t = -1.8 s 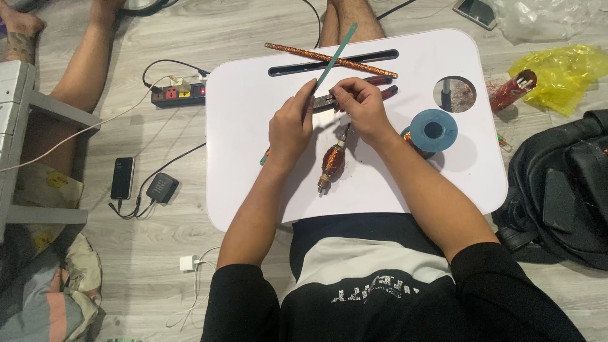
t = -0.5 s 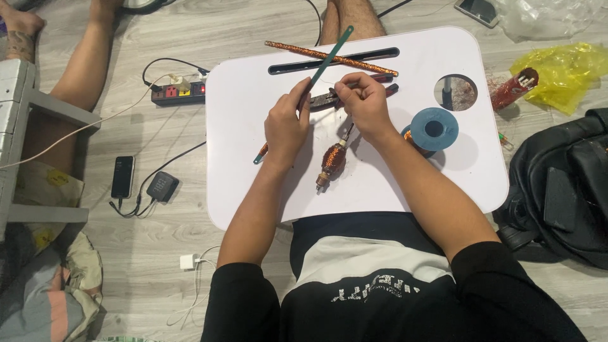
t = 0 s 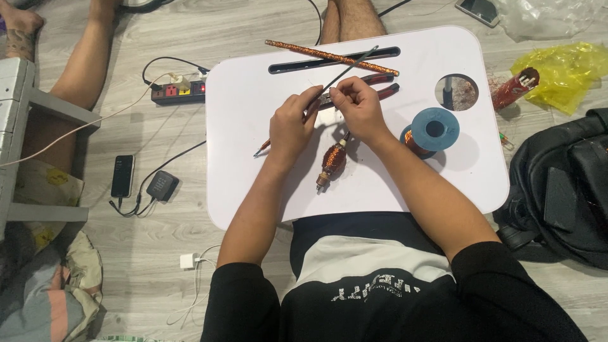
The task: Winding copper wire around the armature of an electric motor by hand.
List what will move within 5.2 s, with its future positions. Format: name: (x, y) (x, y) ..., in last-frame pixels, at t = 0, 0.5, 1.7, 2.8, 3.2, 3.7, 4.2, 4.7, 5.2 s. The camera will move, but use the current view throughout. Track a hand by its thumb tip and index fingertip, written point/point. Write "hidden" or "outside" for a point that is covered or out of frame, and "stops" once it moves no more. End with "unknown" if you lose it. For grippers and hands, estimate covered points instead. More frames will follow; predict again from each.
right hand: (332, 88)/(333, 94) (325, 96)/(329, 111) (327, 92)/(318, 89) (333, 93)/(332, 98) (332, 94)/(329, 95) (330, 99)/(321, 98) (332, 94)/(327, 95) (336, 91)/(334, 92) (337, 91)/(334, 93)

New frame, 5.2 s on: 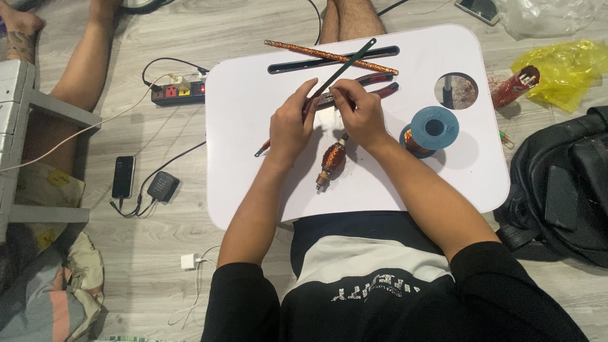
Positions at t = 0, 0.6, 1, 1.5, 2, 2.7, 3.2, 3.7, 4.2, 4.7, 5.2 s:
left hand: (317, 100)/(315, 80) (312, 96)/(314, 76) (315, 95)/(313, 79) (320, 99)/(312, 75) (315, 98)/(312, 77) (314, 96)/(312, 81) (318, 97)/(318, 84) (317, 101)/(318, 92) (316, 107)/(323, 97) stops
right hand: (334, 88)/(331, 90) (329, 92)/(328, 97) (329, 96)/(328, 97) (331, 93)/(328, 93) (328, 95)/(329, 97) (330, 92)/(328, 96) (328, 93)/(327, 95) stops

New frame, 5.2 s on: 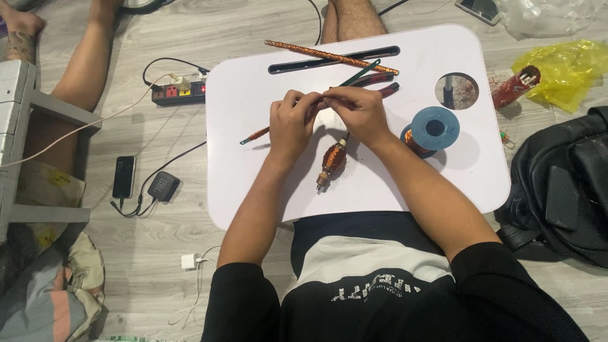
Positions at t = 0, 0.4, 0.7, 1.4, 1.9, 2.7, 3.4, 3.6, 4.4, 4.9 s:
right hand: (328, 96)/(324, 94) (325, 97)/(326, 87) (326, 96)/(336, 84) (328, 96)/(331, 95) (327, 97)/(329, 95) (326, 100)/(327, 96) (327, 99)/(327, 98) (325, 100)/(327, 99) (323, 101)/(320, 102) (321, 108)/(325, 109)

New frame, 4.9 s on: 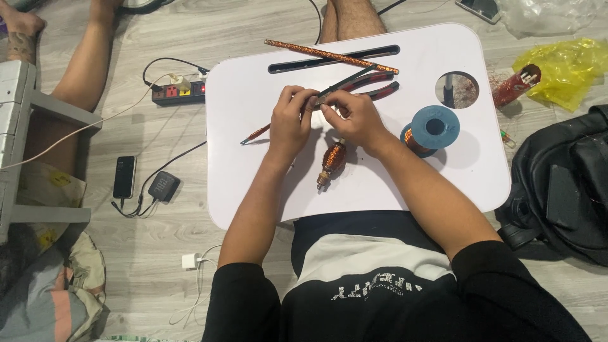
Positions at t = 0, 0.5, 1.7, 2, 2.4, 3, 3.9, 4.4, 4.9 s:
right hand: (321, 108)/(325, 109) (325, 101)/(321, 103) (320, 103)/(324, 105) (319, 103)/(316, 105) (319, 106)/(319, 103) stops

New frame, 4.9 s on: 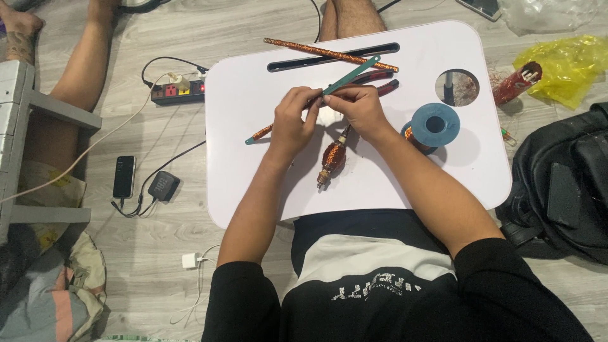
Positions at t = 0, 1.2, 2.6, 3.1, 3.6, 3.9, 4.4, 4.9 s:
right hand: (321, 99)/(322, 97) (324, 93)/(322, 93) (325, 101)/(328, 109) (327, 94)/(327, 102) (332, 91)/(329, 96) (331, 91)/(330, 98) (323, 98)/(321, 105) (320, 100)/(317, 104)

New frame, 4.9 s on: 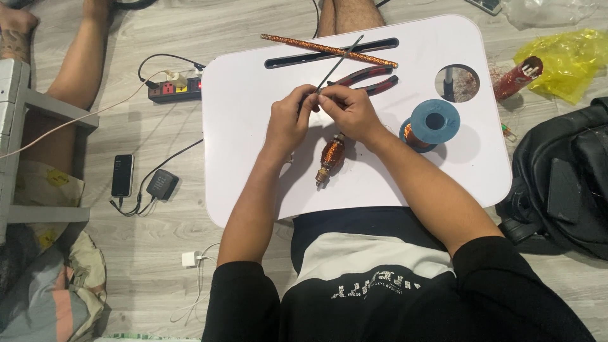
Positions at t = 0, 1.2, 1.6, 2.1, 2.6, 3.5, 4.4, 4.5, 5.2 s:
green hacksaw blade wrapped with copper wire: (311, 98) (311, 94) (310, 94) (310, 94) (310, 94) (312, 98) (322, 114) (324, 113) (314, 97)
left hand: (315, 94)/(317, 90) (314, 92)/(313, 85) (311, 91)/(312, 86) (315, 93)/(313, 91) (320, 94)/(314, 92) (312, 93)/(321, 99) (321, 110)/(329, 114) (322, 113)/(330, 115) (311, 93)/(317, 87)
right hand: (317, 97)/(314, 101) (326, 85)/(325, 92) (324, 87)/(326, 92) (325, 88)/(326, 92) (324, 87)/(325, 93) (323, 88)/(324, 91) (319, 95)/(326, 95) (320, 97)/(326, 96) (333, 76)/(328, 75)

